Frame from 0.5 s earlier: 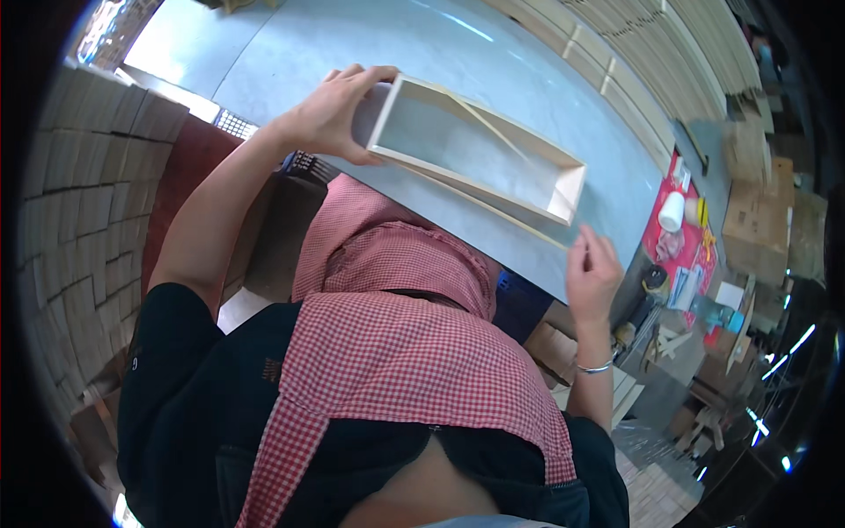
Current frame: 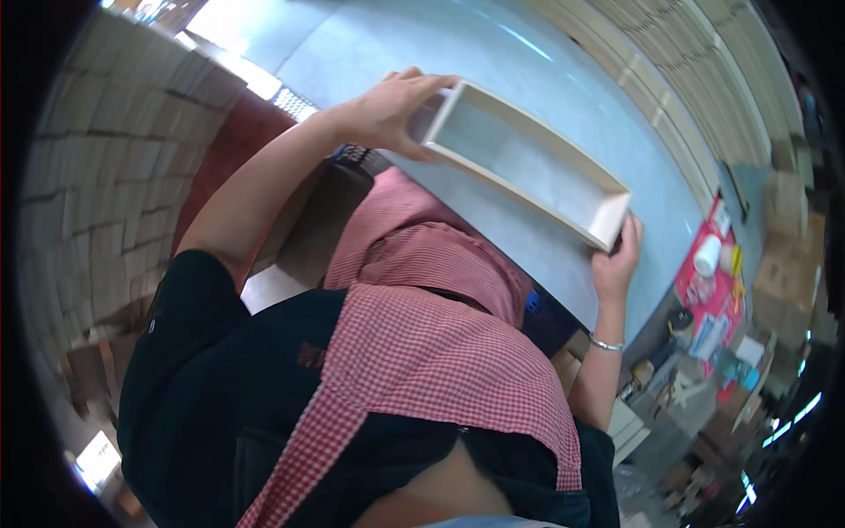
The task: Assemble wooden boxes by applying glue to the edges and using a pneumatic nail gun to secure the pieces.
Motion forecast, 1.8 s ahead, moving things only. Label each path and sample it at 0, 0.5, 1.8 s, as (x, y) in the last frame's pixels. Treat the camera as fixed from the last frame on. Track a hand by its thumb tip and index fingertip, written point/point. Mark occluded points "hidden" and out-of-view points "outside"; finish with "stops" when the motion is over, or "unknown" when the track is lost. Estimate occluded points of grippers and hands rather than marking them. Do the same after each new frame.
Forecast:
rectangular wooden box frame: (528, 164) (526, 162) (544, 179)
left hand: (424, 147)/(454, 83) (427, 133)/(434, 126) (427, 144)/(442, 113)
right hand: (603, 240)/(619, 203) (606, 241)/(619, 202) (595, 257)/(601, 243)

